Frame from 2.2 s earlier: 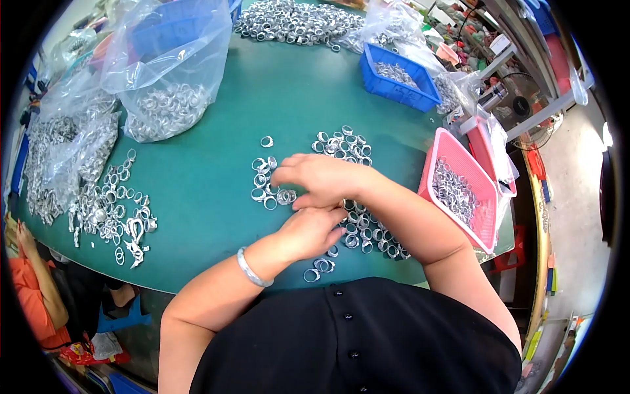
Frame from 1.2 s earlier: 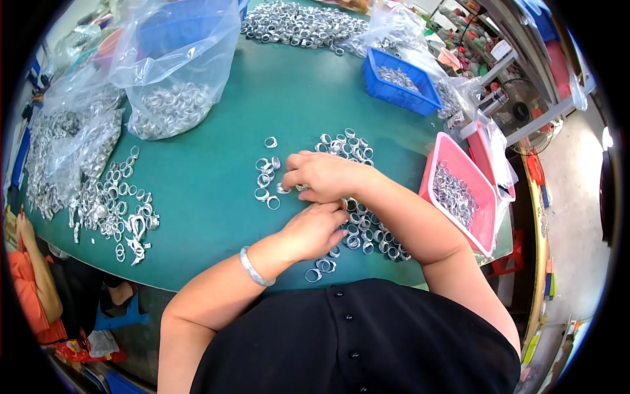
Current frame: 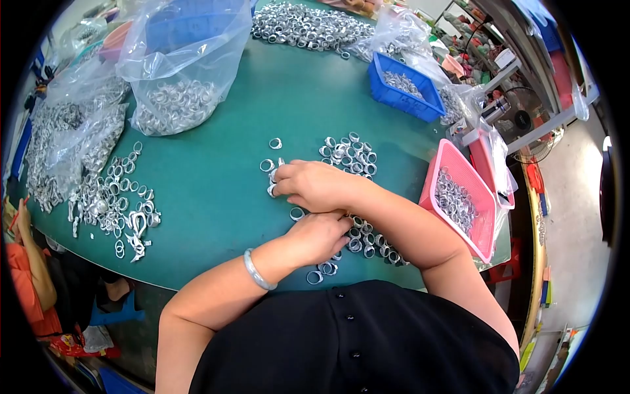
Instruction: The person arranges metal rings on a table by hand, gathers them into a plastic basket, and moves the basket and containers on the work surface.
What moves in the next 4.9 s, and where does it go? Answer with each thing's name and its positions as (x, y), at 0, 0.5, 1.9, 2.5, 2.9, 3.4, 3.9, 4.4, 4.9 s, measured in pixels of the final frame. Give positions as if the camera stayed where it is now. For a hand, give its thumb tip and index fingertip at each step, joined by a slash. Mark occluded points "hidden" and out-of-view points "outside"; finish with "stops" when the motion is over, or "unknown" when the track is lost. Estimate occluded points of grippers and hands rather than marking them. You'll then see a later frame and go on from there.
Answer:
bunch of silver metal rings: (352, 202) (352, 202) (352, 202) (346, 199) (332, 186) (331, 174) (328, 171) (324, 170) (319, 167)
left hand: (343, 242)/(351, 224) (344, 240)/(351, 223) (341, 243)/(351, 222) (318, 286)/(325, 228) (338, 260)/(341, 199) (351, 240)/(363, 196) (350, 214)/(360, 183) (348, 196)/(356, 174) (348, 190)/(351, 172)
right hand: (293, 201)/(278, 193) (283, 193)/(268, 172) outside (413, 277)/(420, 237) (375, 259)/(387, 210) (359, 231)/(366, 203) (357, 211)/(362, 189) (361, 195)/(358, 177) (359, 187)/(357, 171)

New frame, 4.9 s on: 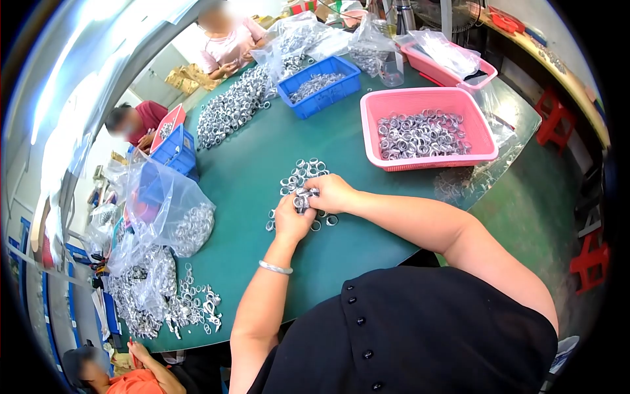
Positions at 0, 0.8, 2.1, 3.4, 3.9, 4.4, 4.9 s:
bunch of silver metal rings: (304, 199) (306, 148) hidden hidden hidden hidden hidden
bunch of silver metal rings: (305, 173) (305, 173) (305, 173) (299, 190) (297, 181) (406, 126) hidden
left hand: (310, 207)/(303, 194) (318, 158)/(311, 152) (291, 210)/(277, 186) (308, 197)/(297, 173) (284, 163)/(294, 157) (392, 104)/(372, 103) (328, 221)/(311, 193)
right hand: (310, 201)/(305, 191) (318, 151)/(313, 139) (338, 179)/(342, 151) (295, 190)/(299, 178) (288, 162)/(284, 162) (405, 101)/(413, 90) (310, 183)/(291, 178)

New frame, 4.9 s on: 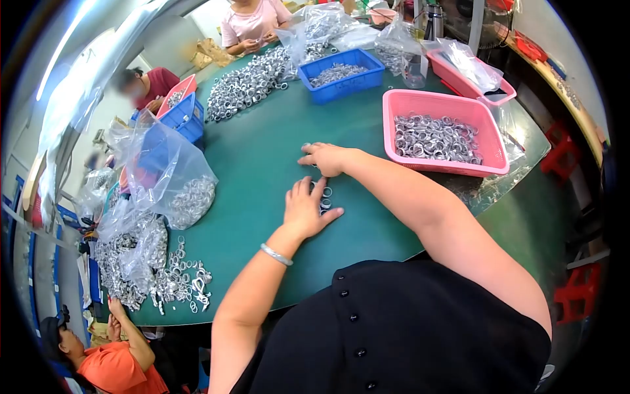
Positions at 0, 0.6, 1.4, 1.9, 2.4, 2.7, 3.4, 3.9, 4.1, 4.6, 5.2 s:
pink plastic basket: (444, 133) (444, 133) (444, 133) (444, 133) (442, 132) (441, 136) (230, 97) (188, 157) (211, 165) (206, 152) (140, 154)
large clear plastic bag of rings: (171, 175) (171, 175) (171, 175) (171, 175) (171, 175) (171, 175) (179, 187) (181, 218) (170, 198) (186, 208) (183, 199)
few loose metal rings: (324, 199) (324, 192) (325, 182) (379, 112) hidden hidden hidden hidden hidden hidden hidden
left hand: (336, 209)/(323, 178) (329, 193)/(328, 183) (330, 187)/(329, 177) (380, 114)/(376, 115) (421, 132)/(410, 109) (175, 172)/(153, 153) (142, 182)/(142, 188) (140, 205)/(149, 203) (143, 201)/(150, 204) (156, 205)/(157, 206) (131, 180)/(136, 180)
right hand: (321, 169)/(302, 161) (307, 163)/(291, 160) (356, 182)/(346, 177) (424, 142)/(416, 122) (489, 140)/(483, 143) (497, 156)/(490, 148) (339, 63)/(309, 56) (230, 124)/(224, 126) (254, 133)/(248, 135) (232, 117)/(229, 124) (99, 140)/(103, 130)

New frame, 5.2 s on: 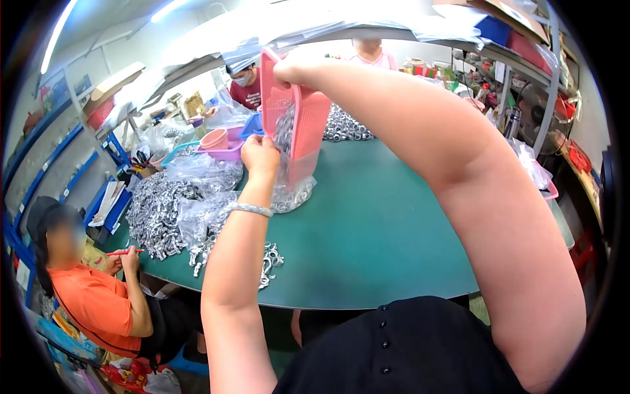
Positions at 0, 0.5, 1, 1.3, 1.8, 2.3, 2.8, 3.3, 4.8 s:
pink plastic basket: (293, 120) (251, 115) (380, 148) (433, 168) (403, 171) (418, 163) (424, 165) (396, 165) (423, 157)
large clear plastic bag of rings: (289, 182) (279, 179) (286, 171) (290, 167) stops
left hand: (266, 136)/(268, 140) (237, 134)/(241, 138) unknown
right hand: (281, 82)/(280, 78) (226, 91)/(212, 82) unknown

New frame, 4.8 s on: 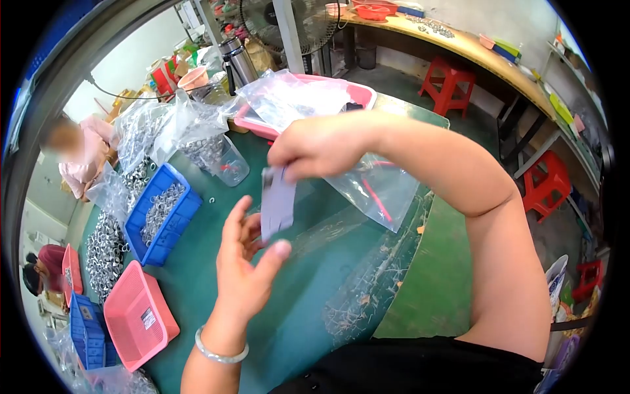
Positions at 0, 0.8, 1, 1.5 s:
small pale paper card: (278, 202) (255, 324) (261, 330) (253, 339)
black phone case: (352, 107) (358, 68) (317, 55) (301, 87)
left hand: (277, 241)/(265, 219) (248, 328)/(250, 326) (256, 336)/(254, 330) (248, 344)/(247, 341)
right hand: (295, 176)/(295, 166) (366, 46)/(365, 42) (346, 49)/(347, 51) (346, 128)/(342, 131)

